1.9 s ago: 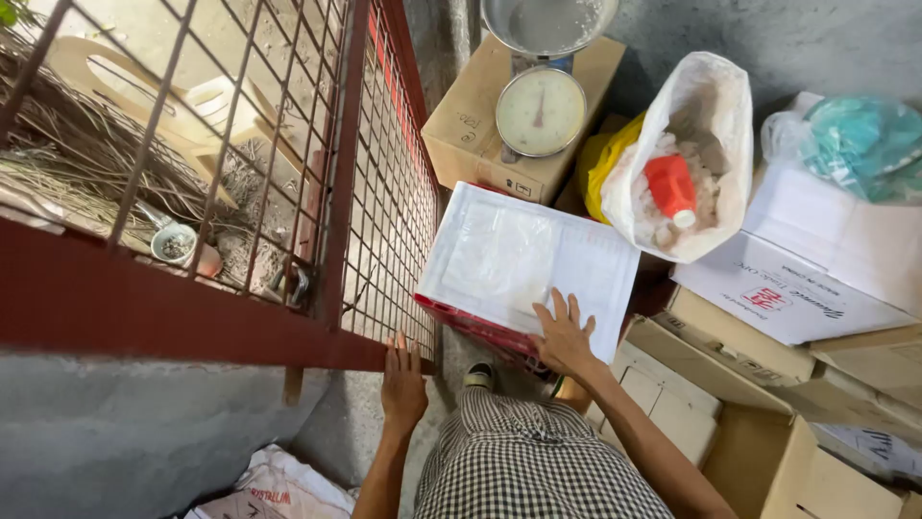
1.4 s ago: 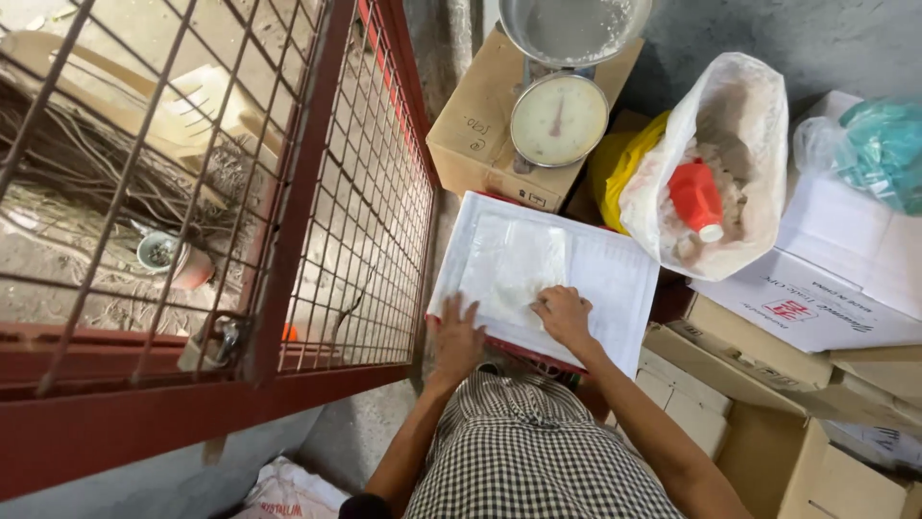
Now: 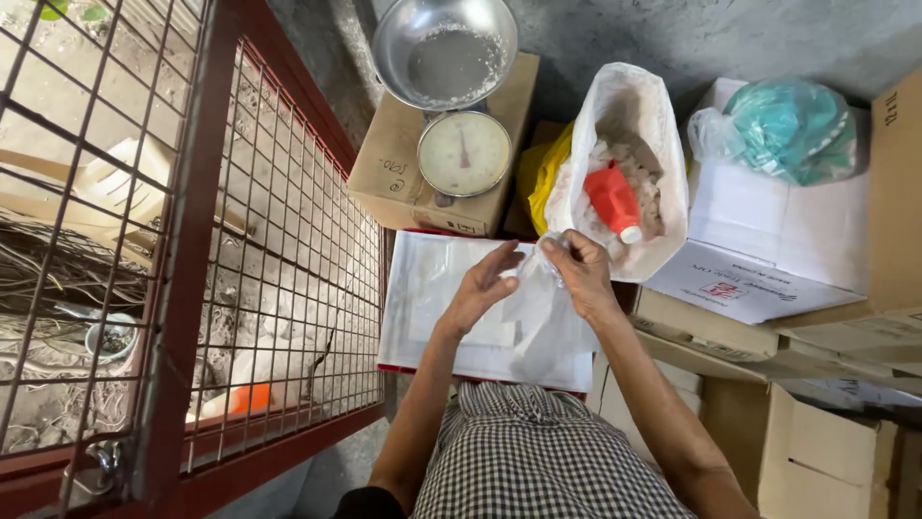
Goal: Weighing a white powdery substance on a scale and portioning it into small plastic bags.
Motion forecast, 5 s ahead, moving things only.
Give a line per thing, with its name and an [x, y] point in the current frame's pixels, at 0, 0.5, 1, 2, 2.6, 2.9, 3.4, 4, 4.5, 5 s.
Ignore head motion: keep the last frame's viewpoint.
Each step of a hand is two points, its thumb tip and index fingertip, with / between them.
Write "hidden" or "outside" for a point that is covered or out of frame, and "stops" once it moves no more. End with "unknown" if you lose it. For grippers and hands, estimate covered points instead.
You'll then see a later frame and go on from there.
clear plastic bag: [539, 296] [507, 292] [464, 295] [405, 269] [381, 234] [428, 253] [505, 302] [532, 301] [538, 307] [558, 311]
left hand: [514, 279]/[512, 245] [447, 256]/[450, 256] [418, 253]/[421, 251] [394, 220]/[372, 232] [329, 191]/[327, 189] [403, 220]/[401, 218] [499, 259]/[496, 269] [532, 279]/[523, 286] [533, 282]/[530, 284] [544, 287]/[546, 285]
right hand: [545, 244]/[547, 247] [524, 255]/[532, 262] [517, 263]/[525, 282] [524, 292]/[532, 274] [476, 340]/[471, 310] [500, 321]/[495, 306] [516, 271]/[516, 271] [543, 272]/[539, 276] [545, 280]/[540, 284] [597, 274]/[601, 255]

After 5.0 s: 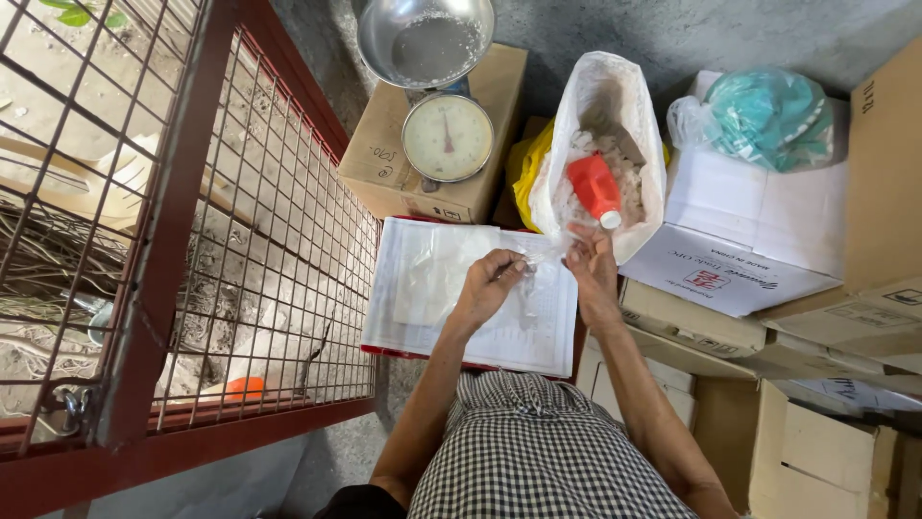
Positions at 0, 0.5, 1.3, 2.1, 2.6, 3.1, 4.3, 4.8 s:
clear plastic bag: [534, 288] [515, 285] [523, 293] [535, 293] [528, 289] [547, 299] [557, 252] [564, 246]
left hand: [522, 266]/[525, 265] [460, 230]/[472, 234] [528, 260]/[508, 261] [487, 246]/[492, 252] [497, 247]/[501, 253] [524, 299]/[522, 293] [536, 290]/[534, 263] [438, 291]/[411, 255]
right hand: [569, 248]/[573, 230] [574, 243]/[569, 244] [551, 242]/[550, 243] [584, 250]/[579, 247] [556, 284]/[557, 286] [577, 264]/[573, 266] [551, 235]/[540, 208] [570, 225]/[569, 203]

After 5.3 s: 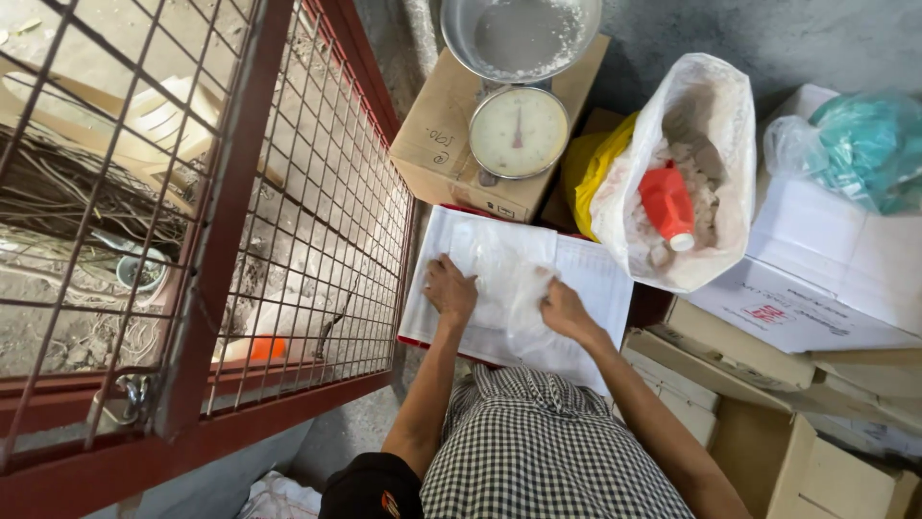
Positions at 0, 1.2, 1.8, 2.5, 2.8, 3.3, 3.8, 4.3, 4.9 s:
clear plastic bag: [533, 306] [536, 280] [527, 291] [558, 282] [559, 284] [560, 289] [563, 290] stops
stack of clear plastic bags: [493, 270] [502, 274] [483, 287] [488, 285] [498, 278] [456, 247] [384, 178] [356, 39] outside
left hand: [474, 277]/[441, 256] [500, 277]/[500, 283] [484, 274]/[478, 264] [459, 270]/[457, 287] [486, 264]/[475, 251] [427, 219]/[435, 208] [335, 158]/[356, 150] [329, 22]/[344, 10] outside
right hand: [547, 298]/[537, 269] [529, 280]/[529, 263] [523, 278]/[521, 267] [547, 276]/[550, 269] [559, 287]/[561, 275] [577, 298]/[579, 299] [581, 295]/[588, 293] [581, 287]/[579, 274] [576, 293]/[577, 280]

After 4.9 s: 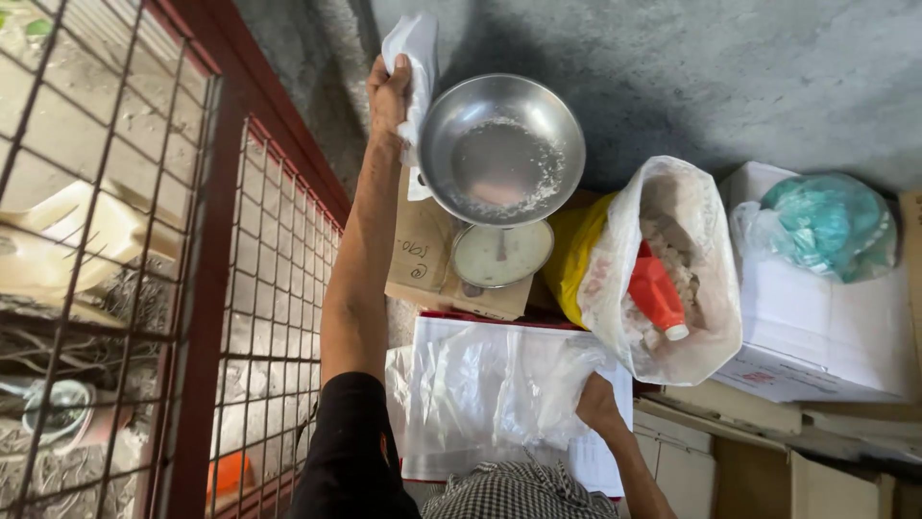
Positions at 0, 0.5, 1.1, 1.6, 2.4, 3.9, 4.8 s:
clear plastic bag: [565, 386] [560, 379] [548, 370] [514, 364] [536, 369] [608, 365] [580, 338]
stack of clear plastic bags: [413, 87] [524, 165] stops
clear plastic bag: [454, 389] [454, 389] [446, 387] [453, 395] [470, 400] [474, 386] [474, 386]
left hand: [402, 55]/[409, 51] [408, 144]/[406, 151] [388, 380]/[367, 367] [484, 411]/[477, 374] [551, 434]/[510, 373] [558, 369]/[562, 354] [552, 339]/[558, 324]
right hand: [574, 385]/[573, 371] [571, 379]/[568, 367] [552, 356]/[548, 349] [510, 376]/[508, 361] [550, 374]/[540, 344] [677, 350]/[676, 342] [600, 380]/[591, 341]

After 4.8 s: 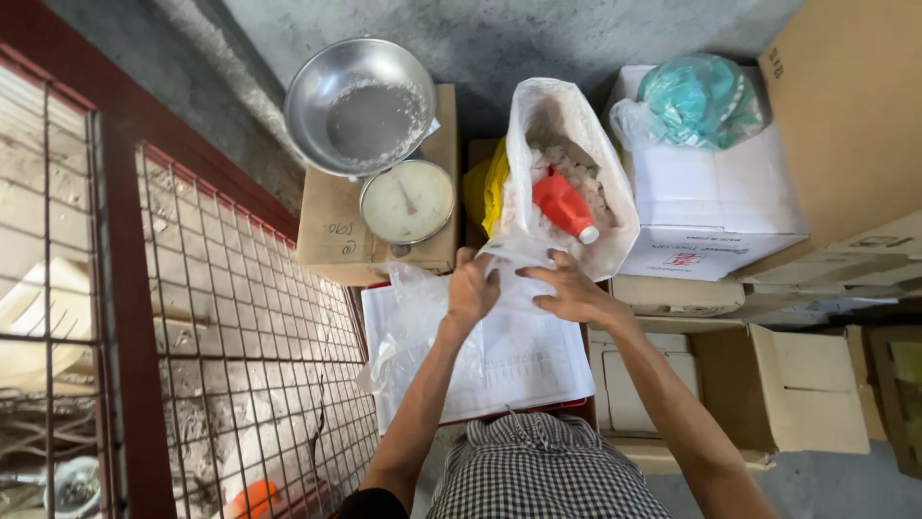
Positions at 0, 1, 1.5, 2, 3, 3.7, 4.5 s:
clear plastic bag: [516, 262] [490, 254] [487, 241] [488, 237] [501, 149] [553, 125] [558, 153]
red plastic scoop: [563, 205] [579, 200] [604, 225] [592, 222] [603, 218] [640, 220] [635, 216]
left hand: [492, 271]/[493, 256] [515, 267]/[489, 263] [529, 240]/[517, 234] [533, 240]/[523, 236] [527, 175]/[520, 159] [546, 139]/[548, 95] [566, 131]/[588, 121]
right hand: [545, 294]/[526, 262] [592, 197]/[595, 189] [611, 244]/[615, 218] [601, 239]/[605, 226] [612, 242]/[623, 233] [649, 239]/[667, 237] [647, 238]/[662, 236]

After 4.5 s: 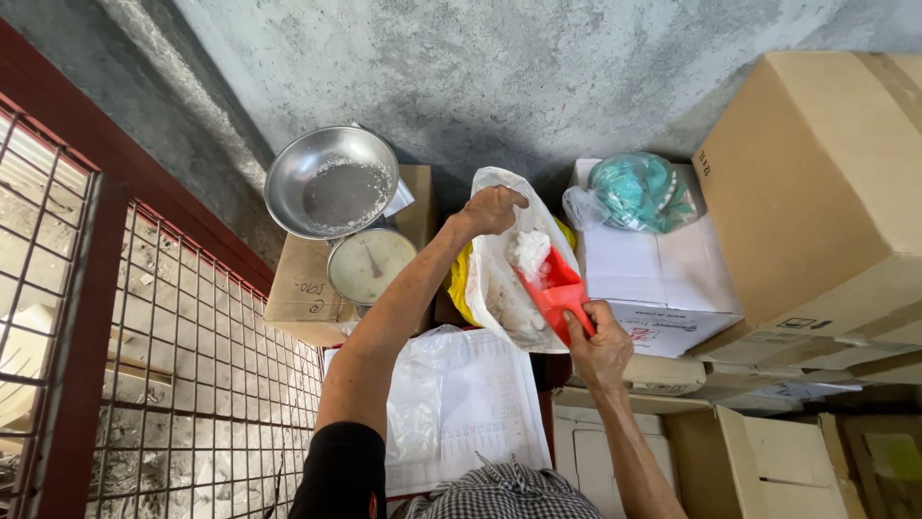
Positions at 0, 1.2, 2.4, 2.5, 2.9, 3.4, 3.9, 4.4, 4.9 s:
clear plastic bag: [500, 231] [485, 205] [330, 170] [329, 174] [309, 184] [297, 189] [306, 189] [302, 192] [309, 189]
red plastic scoop: [556, 291] [532, 279] [372, 173] [365, 168] [320, 158] [291, 158] [297, 158] [306, 168] [341, 158]
left hand: [506, 211]/[526, 204] [490, 236]/[511, 206] [318, 177]/[307, 146] [316, 183]/[301, 151] [292, 195]/[275, 163] [282, 203]/[265, 173] [289, 202]/[270, 168] [286, 206]/[270, 172] [298, 207]/[280, 176]
right hand: [568, 312]/[582, 310] [543, 297]/[558, 293] [387, 177]/[397, 157] [378, 169]/[382, 147] [338, 139]/[324, 149] [301, 155]/[304, 160] [311, 152]/[315, 163] [312, 164]/[301, 172] [374, 167]/[378, 155]

